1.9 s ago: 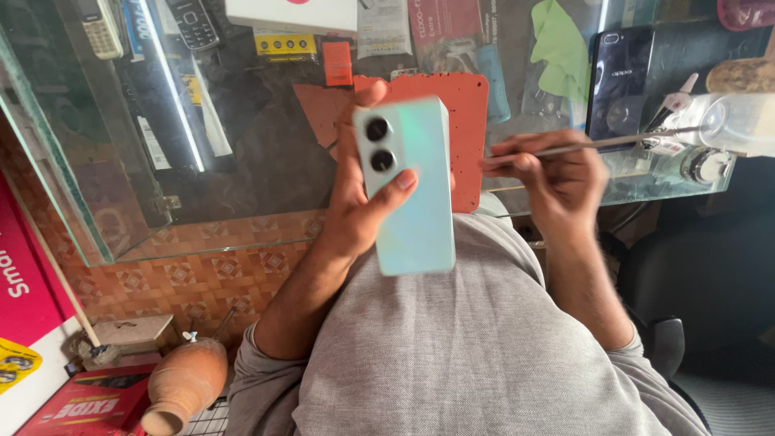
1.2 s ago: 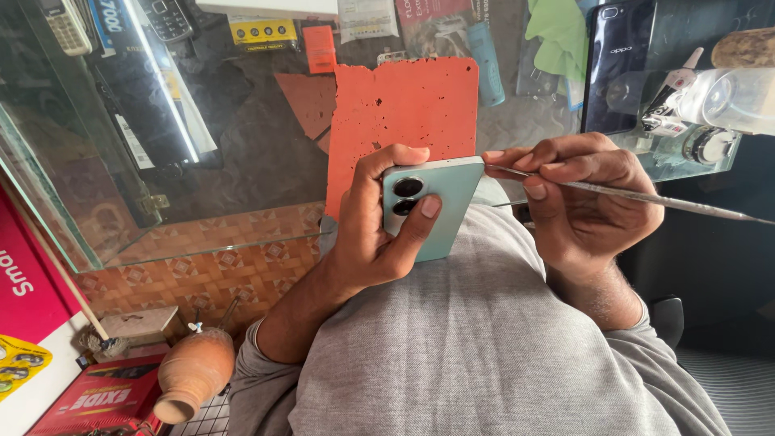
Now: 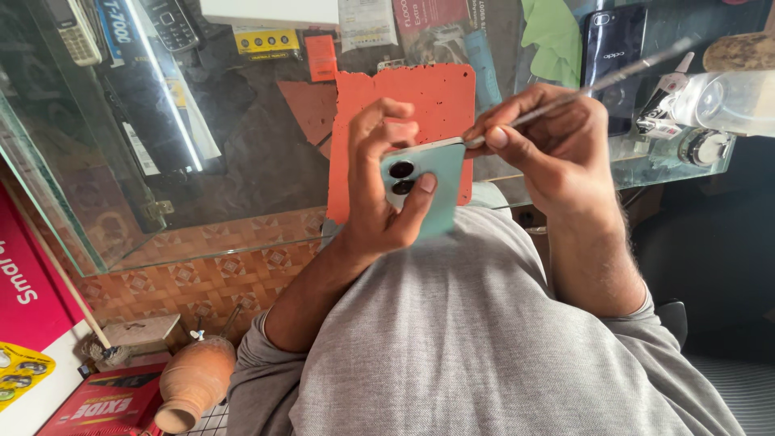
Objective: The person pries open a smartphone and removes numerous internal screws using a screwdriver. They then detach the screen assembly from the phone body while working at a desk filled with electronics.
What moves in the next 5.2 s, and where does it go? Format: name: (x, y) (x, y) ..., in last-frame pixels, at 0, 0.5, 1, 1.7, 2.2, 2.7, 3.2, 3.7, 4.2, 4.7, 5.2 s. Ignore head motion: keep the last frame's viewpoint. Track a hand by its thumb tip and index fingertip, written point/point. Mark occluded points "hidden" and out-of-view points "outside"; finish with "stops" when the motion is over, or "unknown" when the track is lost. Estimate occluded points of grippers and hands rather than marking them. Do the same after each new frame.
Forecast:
smartphone body: (424, 182) (412, 151) (434, 169) (426, 192) (440, 196) (415, 186) (414, 181) (409, 159) (397, 149) (386, 146) (379, 129)
phone back cover: (424, 190) (415, 158) (431, 174) (424, 195) (437, 200) (412, 190) (413, 185) (406, 162) (392, 158) (381, 156) (379, 134)
metal pry tool: (581, 93) (558, 102) (558, 79) (532, 104) (506, 108) (508, 117) (508, 121) (518, 125) (504, 154) (515, 172) (525, 145)
left hand: (428, 170)/(408, 125) (424, 119)/(417, 107) (419, 100)/(428, 97) (400, 137)/(415, 126) (433, 118)/(419, 113) (418, 108)/(399, 116) (404, 98)/(386, 101) (405, 104)/(385, 114) (372, 97)/(355, 107) (362, 106)/(328, 115) (336, 107)/(319, 110)
right hand: (494, 131)/(497, 131) (466, 119)/(477, 114) (463, 99)/(475, 98) (453, 123)/(461, 121) (445, 131)/(448, 126) (445, 132)/(447, 130) (428, 135)/(433, 129) (438, 131)/(446, 130) (441, 163)/(446, 162) (453, 181)/(457, 178) (467, 141)/(473, 143)

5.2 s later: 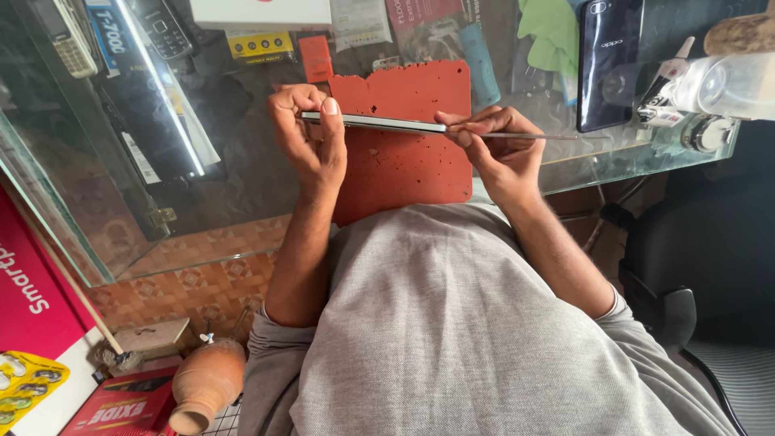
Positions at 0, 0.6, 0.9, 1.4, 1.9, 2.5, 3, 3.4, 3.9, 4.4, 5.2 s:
smartphone body: (375, 122) (381, 96) (373, 94) (401, 86) (383, 66) (409, 46) (375, 61) (382, 69) (386, 82) (394, 96) (418, 95)
phone back cover: (375, 127) (378, 103) (369, 102) (394, 98) (377, 92) (415, 81) (380, 92) (385, 107) (390, 120) (389, 161) (388, 192)
metal pry tool: (527, 136) (516, 109) (516, 103) (540, 102) (534, 93) (537, 68) (527, 61) (507, 78) (498, 92) (465, 114) (501, 75)
left hand: (331, 100)/(313, 103) (428, 126)/(414, 99) (418, 108)/(409, 90) (425, 77)/(428, 84) (416, 85)/(351, 54) (400, 48)/(390, 52) (369, 74)/(367, 79) (374, 76)/(371, 93) (383, 109)/(387, 92) (396, 174)/(395, 105) (400, 221)/(414, 122)
right hand: (467, 132)/(473, 135) (466, 112)/(466, 109) (464, 110)/(466, 107) (485, 106)/(490, 102) (465, 100)/(467, 90) (480, 77)/(486, 77) (457, 68)/(462, 65) (439, 93)/(446, 90) (436, 103)/(444, 100) (424, 117)/(428, 110) (441, 104)/(441, 90)

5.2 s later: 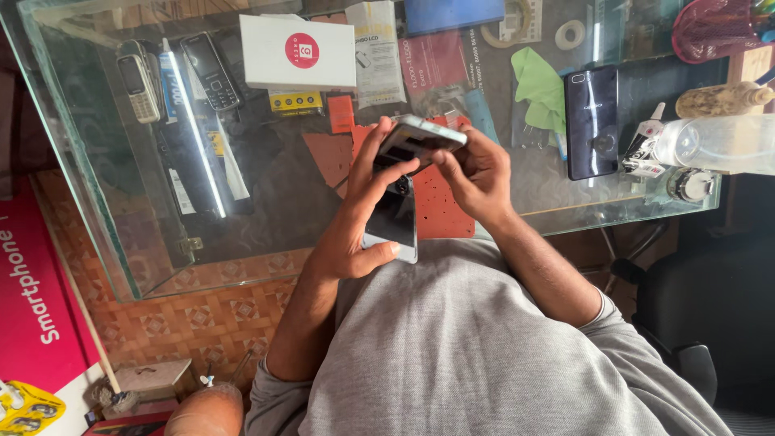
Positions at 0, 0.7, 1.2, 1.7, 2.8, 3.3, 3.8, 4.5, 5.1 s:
smartphone body: (418, 143) (436, 134) (397, 116) (425, 147) (413, 152) (415, 148) (406, 155) (409, 150) (410, 149)
phone back cover: (391, 218) (338, 201) (288, 170) (242, 192) (231, 192) stops
metal pry tool: (487, 132) (516, 102) (477, 83) (504, 149) (506, 99) (517, 106) stops
left hand: (401, 242)/(414, 162) (311, 216)/(316, 192) (262, 209)/(263, 186) (219, 189)/(197, 168) (391, 185)/(373, 129) (392, 184)/(367, 122) (390, 189)/(359, 121) stops
right hand: (437, 152)/(437, 142) (472, 134)/(477, 133) (433, 153)/(441, 171) (467, 155)/(478, 156) (496, 139)/(531, 112) unknown

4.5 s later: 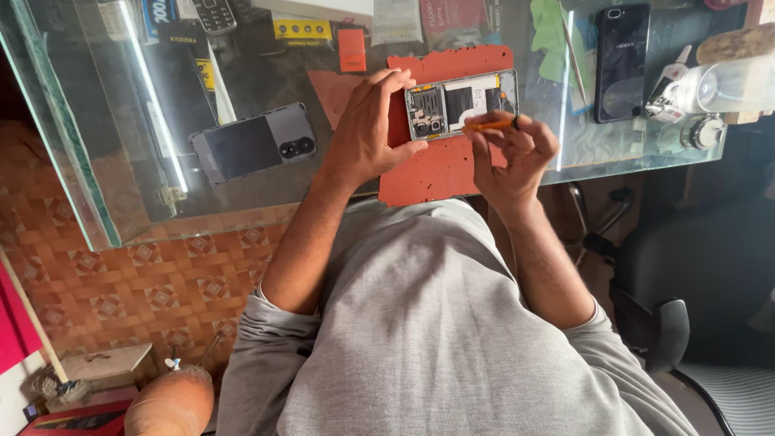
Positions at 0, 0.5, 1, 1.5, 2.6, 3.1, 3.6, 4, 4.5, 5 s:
smartphone body: (461, 105) (463, 103) (463, 105) (455, 110) (451, 118) (451, 118) (451, 118) (455, 109) stops
orange screwdriver: (489, 124) (473, 124) (455, 128) (436, 132) (433, 140) (444, 141) (439, 141) (437, 127) (448, 121) (476, 108)
left hand: (422, 146)/(406, 75) (426, 145)/(408, 76) (425, 145)/(406, 77) (409, 152)/(387, 94) unknown
right hand: (475, 138)/(515, 125) (464, 132)/(498, 117) (447, 135)/(465, 116) (443, 146)/(456, 134) (450, 147)/(446, 133) (434, 165)/(446, 146) (429, 142)/(440, 127) (453, 138)/(452, 123) (437, 131)/(455, 100) (464, 121)/(504, 81)

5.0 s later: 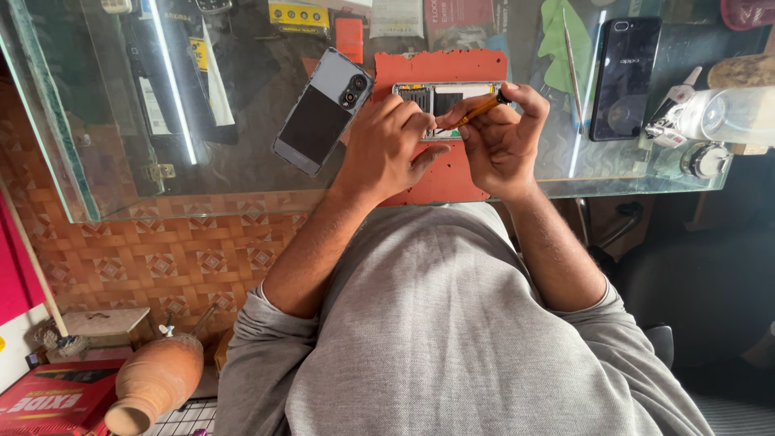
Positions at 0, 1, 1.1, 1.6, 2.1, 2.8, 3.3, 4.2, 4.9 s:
smartphone body: (451, 111) (449, 117) (449, 117) (450, 115) (452, 115) (449, 119) (448, 121) (455, 126) (434, 129)
phone back cover: (322, 111) (313, 77) (313, 71) (301, 96) stops
orange screwdriver: (475, 111) (449, 109) (450, 108) (436, 125) (437, 117) (426, 123) (439, 121) (473, 84) (457, 80)
left hand: (442, 145)/(425, 130) (352, 114)/(314, 75) (361, 113)/(323, 73) (426, 156)/(397, 86) (428, 159)/(386, 84) (428, 149)/(407, 109) (428, 145)/(409, 112) (424, 133)/(417, 122) (408, 132)/(394, 119)
right hand: (463, 124)/(504, 87) (444, 120)/(474, 87) (445, 123)/(473, 90) (431, 132)/(435, 119) (422, 140)/(444, 116) (450, 126)/(441, 110) (427, 125)/(438, 99) (463, 99)/(497, 48) (445, 96)/(482, 59)

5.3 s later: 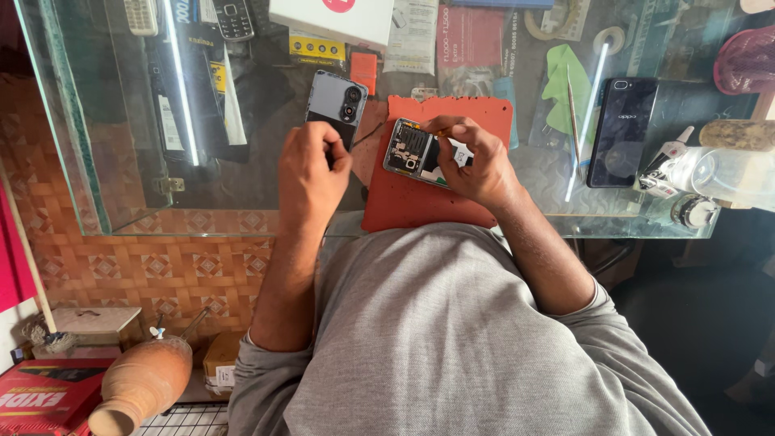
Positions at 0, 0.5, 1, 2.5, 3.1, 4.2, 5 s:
smartphone body: (436, 157) (437, 160) (441, 158) (463, 153) stops
orange screwdriver: (443, 131) (433, 192) (416, 185) (484, 126) (449, 127) (484, 124) (469, 130)
left hand: (339, 143)/(331, 140) (368, 164)/(354, 139) (407, 190)/(403, 119) (439, 180)/(422, 132) (438, 181)/(423, 132) (431, 183)/(415, 152) (432, 183)/(415, 153)
right hand: (441, 137)/(455, 124) (428, 154)/(409, 146) (430, 205)/(411, 187) (474, 134)/(508, 125) (463, 145)/(464, 140) (472, 137)/(523, 111) (460, 139)/(485, 118)

